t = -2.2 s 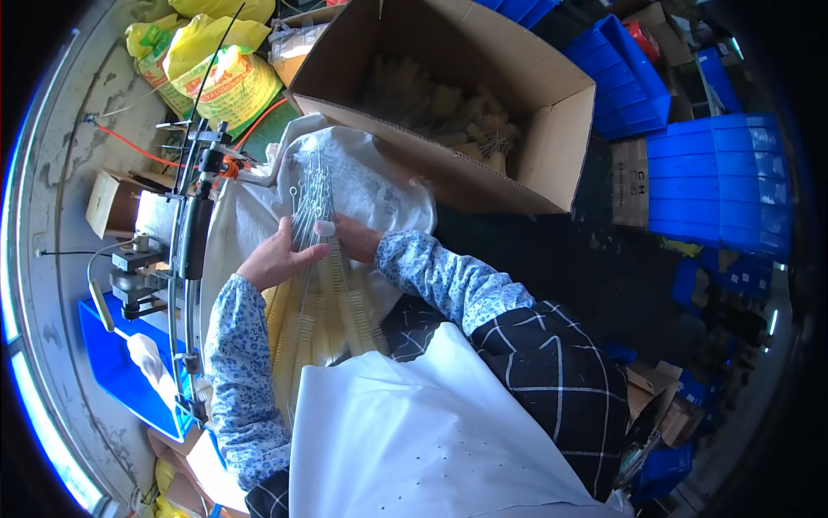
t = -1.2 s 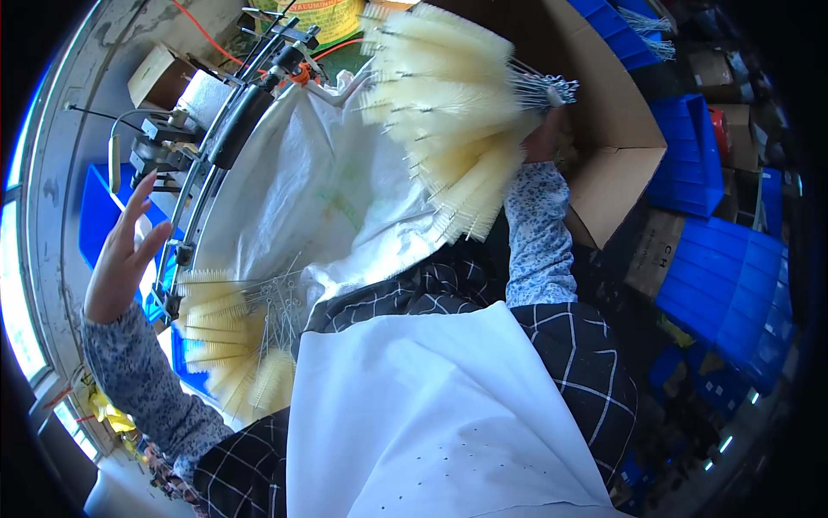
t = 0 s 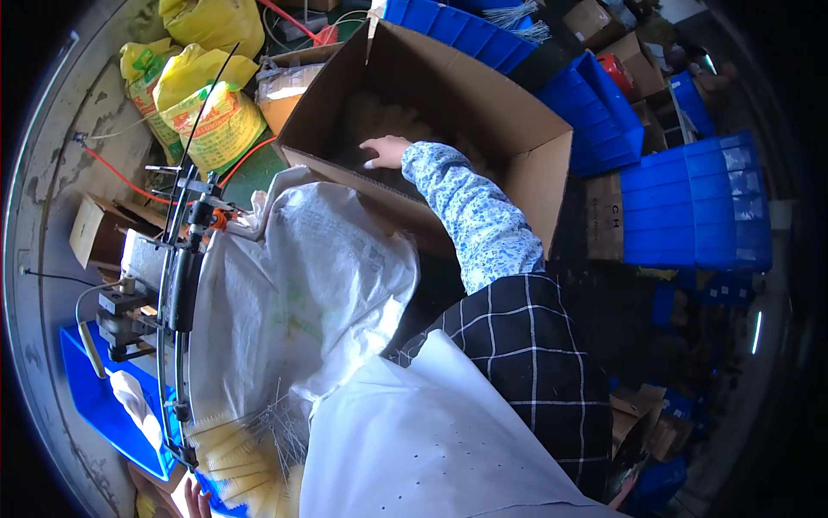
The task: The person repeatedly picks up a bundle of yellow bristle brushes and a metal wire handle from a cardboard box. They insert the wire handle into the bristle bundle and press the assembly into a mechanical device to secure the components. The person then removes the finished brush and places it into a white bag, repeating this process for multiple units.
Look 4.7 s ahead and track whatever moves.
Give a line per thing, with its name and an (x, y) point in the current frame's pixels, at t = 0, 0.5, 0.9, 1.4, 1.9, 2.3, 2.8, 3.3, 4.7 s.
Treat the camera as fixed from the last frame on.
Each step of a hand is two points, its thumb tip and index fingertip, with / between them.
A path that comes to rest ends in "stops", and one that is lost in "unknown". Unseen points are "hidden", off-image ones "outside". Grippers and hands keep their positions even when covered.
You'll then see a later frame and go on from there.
bundle of yellow bottle brushes: (246, 464) (253, 471) (276, 495) (294, 485) (268, 463) (272, 485) (274, 480) (260, 477) (255, 497)
left hand: (203, 474)/(190, 458) (222, 457)/(211, 444) outside outside/(307, 516) (251, 492)/(243, 477) outside (266, 451)/(230, 429) (244, 451)/(213, 434) (249, 482)/(225, 465)
right hand: (366, 165)/(365, 146) (280, 304)/(260, 290) (234, 431)/(207, 425) (247, 468)/(234, 451) (215, 431)/(200, 414) (258, 423)/(216, 399) (329, 443)/(294, 435) (345, 436)/(337, 431) (228, 324)/(202, 316)

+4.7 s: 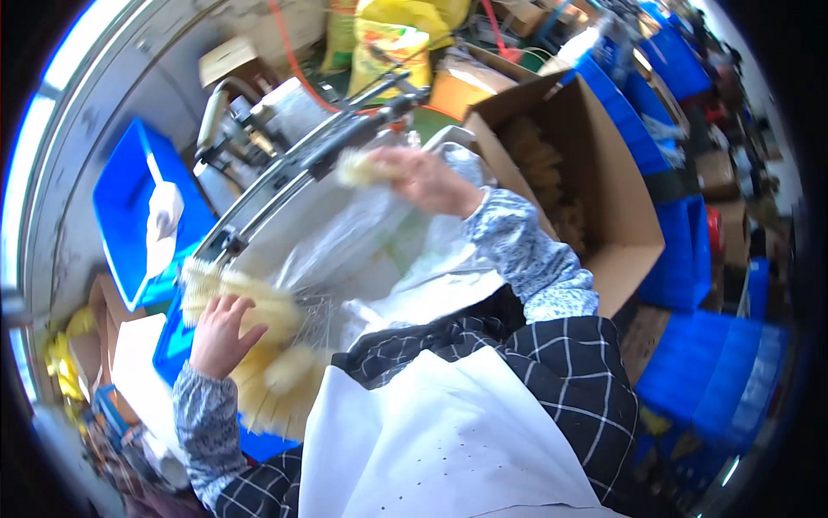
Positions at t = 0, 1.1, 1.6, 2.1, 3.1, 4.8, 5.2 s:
bundle of yellow bottle brushes: (265, 350) (254, 367) stops
yellow wire-handled bottle brush: (365, 168) (282, 120) (300, 105) (278, 118) (303, 99) (340, 284) (340, 284)
yellow wire-handled bottle brush: hidden (270, 366) (231, 382) (235, 407) (222, 365) (293, 121) (291, 110)
yellow wire-handled bottle brush: hidden hidden hidden hidden hidden (279, 326) (254, 334)
left hand: (261, 335)/(249, 306) (273, 379)/(266, 370) (203, 404)/(192, 406) (204, 416)/(189, 414) (187, 382)/(169, 362) (258, 337)/(265, 318) (236, 346)/(233, 330)
right hand: (383, 182)/(368, 162) (303, 109)/(283, 115) (346, 99)/(341, 72) (324, 109)/(318, 89) (345, 90)/(338, 74) (324, 110)/(308, 103) (314, 100)/(296, 98)

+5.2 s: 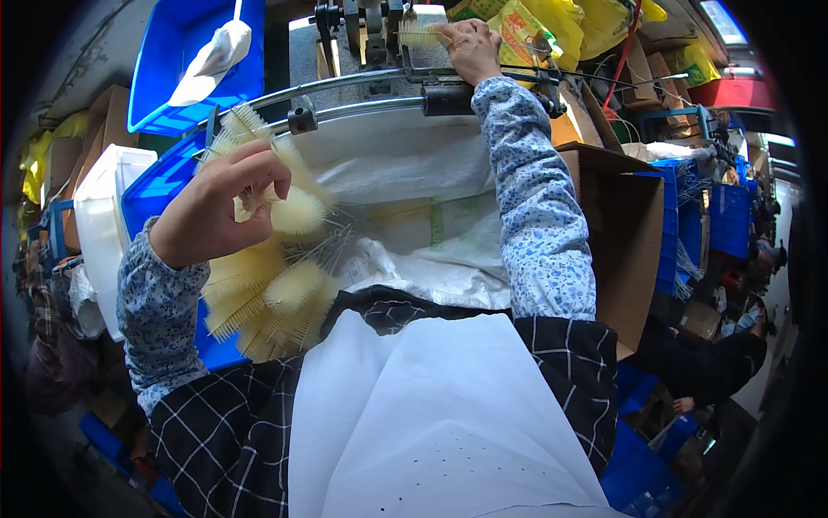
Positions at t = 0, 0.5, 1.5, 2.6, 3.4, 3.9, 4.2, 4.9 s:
yellow wire-handled bottle brush: (430, 34) (437, 33) (351, 38) (389, 220) stops
yellow wire-handled bottle brush: (292, 210) (280, 210) (281, 215) (382, 154) (426, 42) (421, 32) (434, 32) (377, 36)
yellow wire-handled bottle brush: hidden hidden hidden hidden (302, 208) (304, 192) (293, 193) (274, 192)
left hand: (262, 212)/(274, 193) (235, 218)/(247, 200) (230, 217)/(239, 198) (355, 148)/(358, 117) (276, 214)/(288, 188) (266, 204)/(283, 175) (256, 210)/(267, 176) (234, 214)/(244, 176)
right hand: (449, 40)/(434, 27) (474, 53)/(483, 34) (395, 54)/(399, 37) (414, 166)/(394, 143) (445, 51)/(435, 38) (442, 39)/(426, 26) (469, 51)/(481, 24) (418, 50)/(424, 35)

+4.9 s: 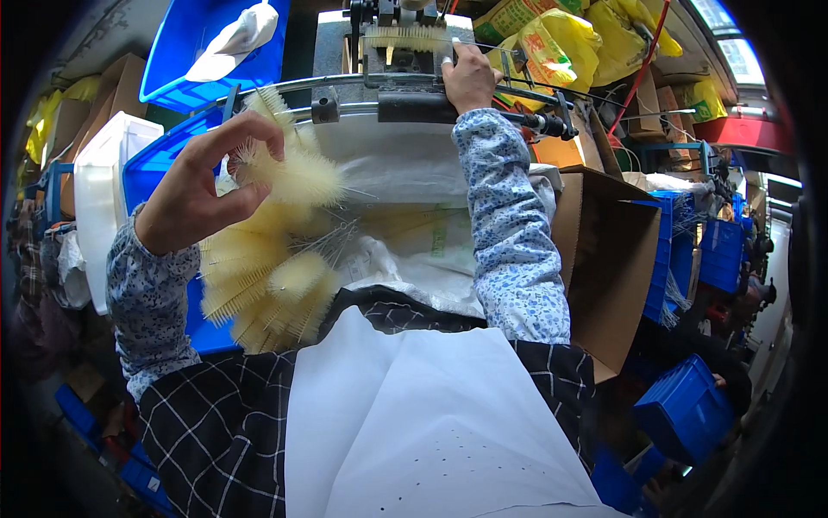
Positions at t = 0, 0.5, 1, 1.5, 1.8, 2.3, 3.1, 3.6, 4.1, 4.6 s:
yellow wire-handled bottle brush: (409, 39) (412, 38) (475, 46) (424, 219) stops
yellow wire-handled bottle brush: (300, 176) (313, 167) (344, 146) (408, 146) (464, 58) (459, 51) (463, 46) (451, 42) (395, 38) (425, 40)
yellow wire-handled bottle brush: hidden hidden hidden hidden hidden (292, 198) (270, 183) (261, 198) (270, 203) (288, 178)
left hand: (255, 192)/(272, 154) (254, 186)/(273, 145) (287, 137)/(307, 104) (371, 149)/(384, 122) (301, 175)/(303, 144) (274, 197)/(283, 173) (202, 186)/(205, 163) (206, 188)/(210, 156) (211, 192)/(220, 147) (238, 171)/(244, 130)
right hand: (446, 59)/(454, 45) (448, 61)/(456, 48) (524, 57)/(527, 50) (448, 165)/(425, 167) (478, 75)/(477, 62) (484, 67)/(480, 55) (489, 58)/(494, 35) (488, 66)/(496, 50) (436, 59)/(442, 46) (465, 64)/(470, 49)

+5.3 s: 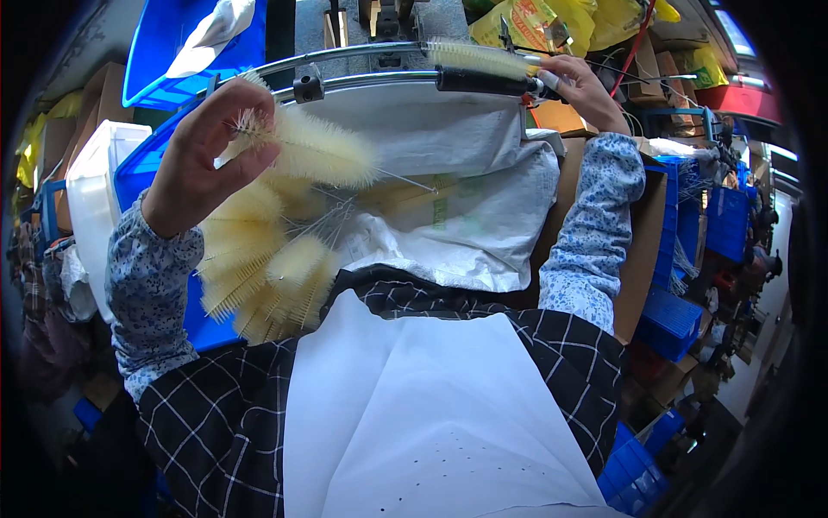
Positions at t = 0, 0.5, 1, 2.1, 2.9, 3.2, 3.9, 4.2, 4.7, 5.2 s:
yellow wire-handled bottle brush: (481, 60) (427, 209) stops
yellow wire-handled bottle brush: (321, 149) (439, 30) (444, 17) (428, 8) (386, 7) (454, 10) (422, 189) stops
yellow wire-handled bottle brush: hidden (302, 258) (295, 261) (224, 208) (262, 199) (250, 171) (374, 138) (393, 66) (440, 16) (438, 10)
left hand: (274, 153)/(275, 110) (293, 258)/(317, 215) (264, 283)/(277, 273) (186, 239)/(164, 204) (231, 229)/(212, 190) (194, 209)/(183, 179) (313, 155)/(323, 128) (273, 269)/(272, 196) (252, 293)/(268, 263) (254, 311)/(278, 265)
right hand: (539, 74)/(533, 62) (453, 55)/(454, 36) (465, 29)/(460, 16) (469, 30)/(477, 13) (432, 28)/(439, 11) (493, 28)/(498, 16) (478, 136)/(458, 96) (413, 91)/(399, 68) (460, 27)/(447, 13) (452, 21)/(453, 1)

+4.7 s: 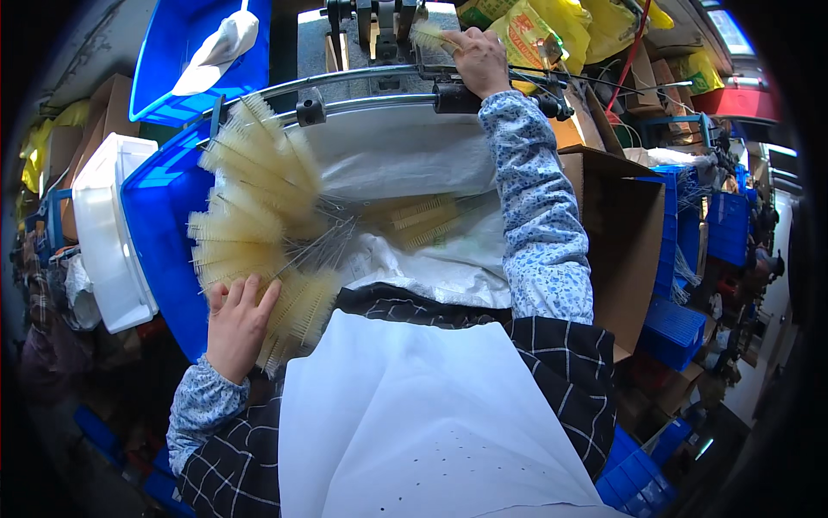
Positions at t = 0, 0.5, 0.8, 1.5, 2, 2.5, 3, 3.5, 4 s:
yellow wire-handled bottle brush: (437, 38) (435, 31) (451, 31) (368, 31) (416, 26) (465, 30) (445, 100) (412, 217) (412, 217)
yellow wire-handled bottle brush: hidden (265, 295) (262, 301) (208, 283) (220, 233) (301, 210) (357, 213) (436, 40) (433, 31)
left hand: (257, 310)/(272, 281) (259, 327)/(283, 284) (243, 331)/(259, 282) (174, 316)/(164, 269) (173, 273)/(155, 237) (257, 232)/(249, 196) (337, 234)/(335, 192) (311, 337)/(323, 313) (307, 316)/(317, 291)
right hand: (457, 48)/(444, 34) (449, 42)/(450, 22) (489, 53)/(500, 36) (412, 49)/(418, 32) (460, 50)/(465, 33) (523, 46)/(519, 38) (379, 207)/(359, 186) (460, 51)/(450, 38) (457, 41)/(445, 26)

